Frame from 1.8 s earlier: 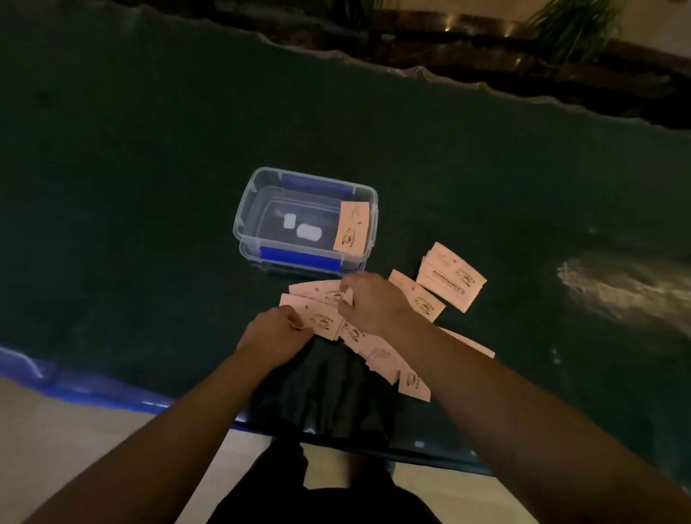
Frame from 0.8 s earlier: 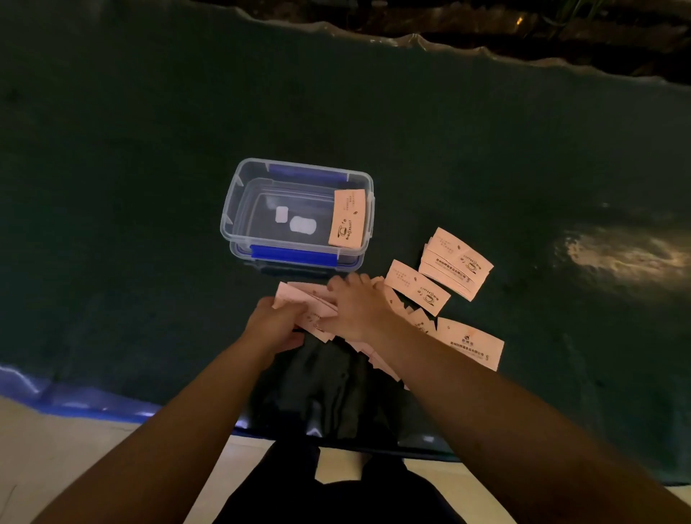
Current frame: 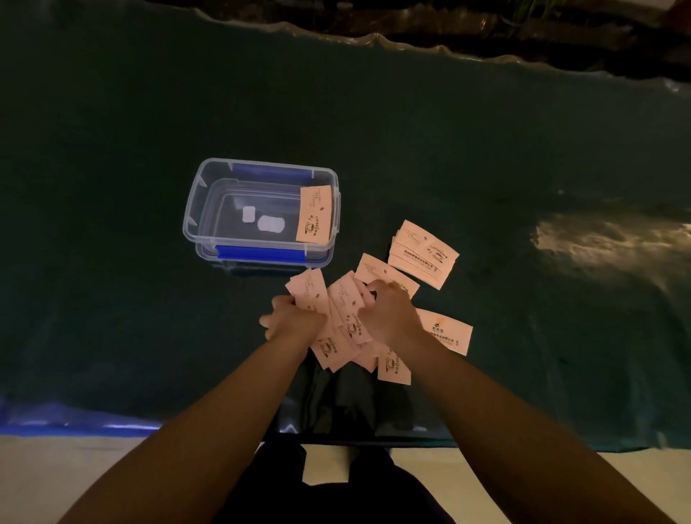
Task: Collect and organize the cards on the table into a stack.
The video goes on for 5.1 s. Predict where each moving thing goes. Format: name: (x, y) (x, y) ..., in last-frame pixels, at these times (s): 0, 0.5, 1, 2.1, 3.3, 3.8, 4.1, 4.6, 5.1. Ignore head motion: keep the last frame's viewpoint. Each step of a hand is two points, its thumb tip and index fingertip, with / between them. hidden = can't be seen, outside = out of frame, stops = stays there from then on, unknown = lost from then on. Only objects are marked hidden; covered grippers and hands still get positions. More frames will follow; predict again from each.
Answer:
bunch of pink cards: (337, 322) (343, 322) (341, 324) (339, 332) (331, 330) (327, 333) (332, 339) (315, 336) (319, 325)
left hand: (320, 320)/(293, 303) (335, 327)/(318, 316) (328, 320)/(319, 303) (341, 367)/(320, 304) (323, 315)/(316, 317) (327, 317)/(327, 321) (333, 330)/(333, 334) (318, 322)/(319, 325) (325, 311)/(324, 314)
right hand: (362, 310)/(365, 288) (363, 322)/(366, 303) (350, 315)/(342, 307) (347, 326)/(326, 277) (374, 332)/(375, 315) (386, 350)/(410, 334) (383, 347)/(402, 319) (374, 360)/(356, 317) (376, 344)/(413, 337)

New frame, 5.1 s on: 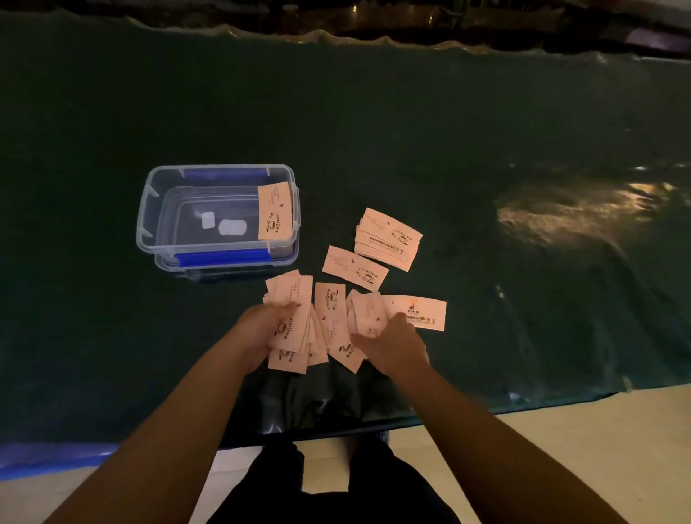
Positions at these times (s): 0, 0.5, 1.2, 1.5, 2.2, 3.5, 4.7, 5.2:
bunch of pink cards: (293, 322) (308, 320) (319, 317) (294, 323) (267, 324) (324, 324) (292, 321) (319, 299)
left hand: (296, 307)/(297, 311) (314, 305)/(315, 307) (308, 302)/(317, 304) (286, 304)/(297, 308) (260, 306)/(256, 309) (329, 311)/(322, 305) (291, 309)/(291, 305) (319, 292)/(319, 287)
right hand: (353, 333)/(389, 322) (356, 323)/(365, 329) (348, 322)/(339, 315) (317, 317)/(299, 315) (324, 330)/(347, 293) (367, 326)/(361, 308) (348, 300)/(362, 258) (346, 294)/(361, 260)

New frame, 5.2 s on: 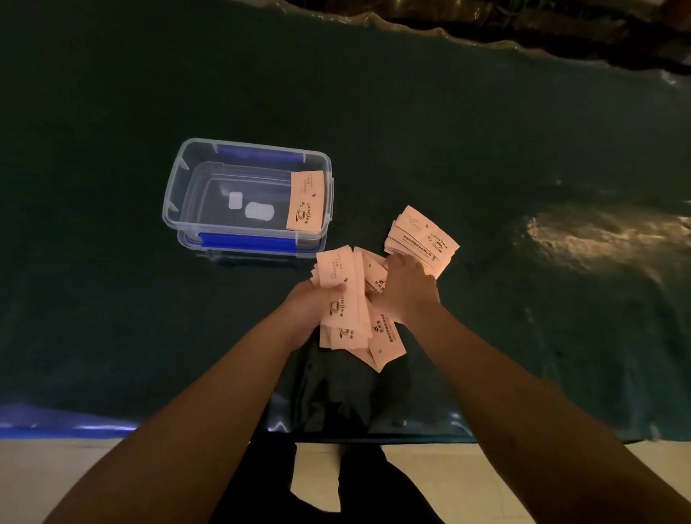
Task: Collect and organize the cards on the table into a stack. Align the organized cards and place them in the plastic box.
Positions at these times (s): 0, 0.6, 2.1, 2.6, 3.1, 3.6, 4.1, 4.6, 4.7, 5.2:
bunch of pink cards: (341, 298) (350, 283) (276, 296) (258, 299) (265, 313) (302, 324) (351, 313) (411, 284) (416, 273) (441, 227)
pink card with logo and text: (384, 336) (384, 336) (320, 358) (315, 367) (313, 328) hidden hidden hidden hidden hidden
left hand: (342, 291)/(342, 286) (351, 267)/(336, 263) (275, 283)/(269, 277) (257, 288)/(253, 283) (264, 304)/(265, 303) (298, 313)/(297, 307) (354, 303)/(342, 285) (413, 280)/(418, 266) (419, 272)/(424, 257) (439, 212)/(428, 215)
right hand: (368, 296)/(387, 262) (365, 300)/(362, 282) (307, 374)/(339, 342) (339, 378)/(300, 344) (301, 365)/(334, 332) (324, 317)/(308, 314) (353, 282)/(347, 283) (431, 278)/(424, 270) (442, 275)/(438, 266) (464, 233)/(463, 232)

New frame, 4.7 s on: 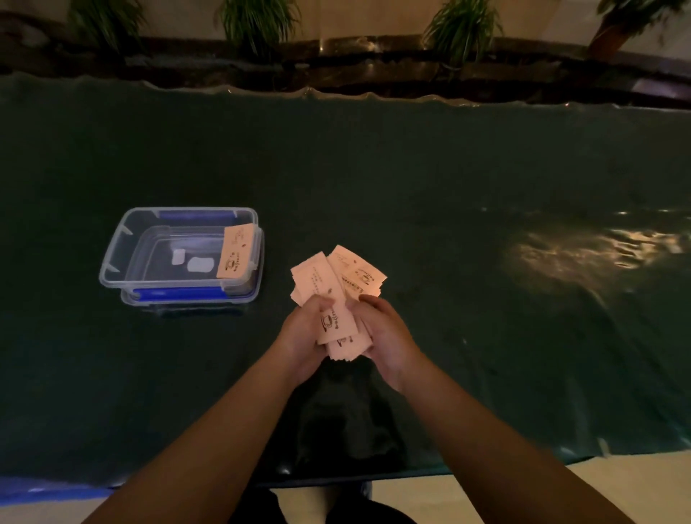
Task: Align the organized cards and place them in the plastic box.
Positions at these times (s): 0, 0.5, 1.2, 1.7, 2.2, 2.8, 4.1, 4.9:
bunch of pink cards: (329, 307) (352, 262) (347, 270) (348, 275) (348, 276) (339, 277) (317, 281) (316, 282)
left hand: (331, 306)/(339, 291) (346, 249)/(344, 253) (343, 255)/(333, 263) (343, 262)/(330, 265) (341, 269)/(336, 272) (343, 293)/(332, 257) (333, 307)/(307, 259) (337, 313)/(313, 262)
right hand: (346, 306)/(353, 298) (370, 266)/(375, 264) (366, 266)/(376, 277) (365, 273)/(372, 280) (363, 273)/(373, 279) (335, 303)/(344, 270) (324, 267)/(321, 254) (314, 257)/(317, 249)

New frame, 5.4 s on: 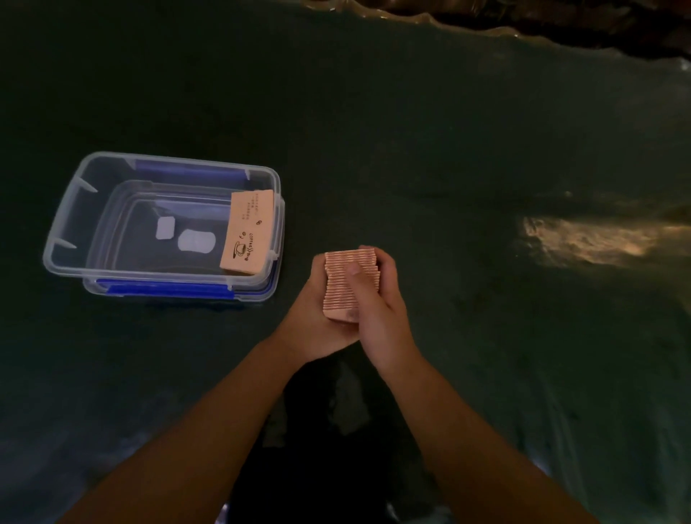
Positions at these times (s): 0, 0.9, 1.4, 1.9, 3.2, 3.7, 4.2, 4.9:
bunch of pink cards: (350, 284) (376, 302) (373, 308) (371, 307) (372, 313) (327, 244) (103, 175) (187, 216)
left hand: (374, 324)/(352, 266) (360, 341)/(357, 268) (345, 270)/(348, 267) (343, 279)/(357, 260) (323, 266)/(353, 281) (308, 248)/(294, 191) (92, 164)/(134, 167) (192, 201)/(203, 212)
right hand: (346, 269)/(353, 252) (387, 348)/(403, 256) (416, 290)/(409, 280) (409, 293)/(409, 270) (363, 356)/(392, 285) (306, 294)/(354, 222) (93, 181)/(130, 172) (178, 232)/(179, 209)

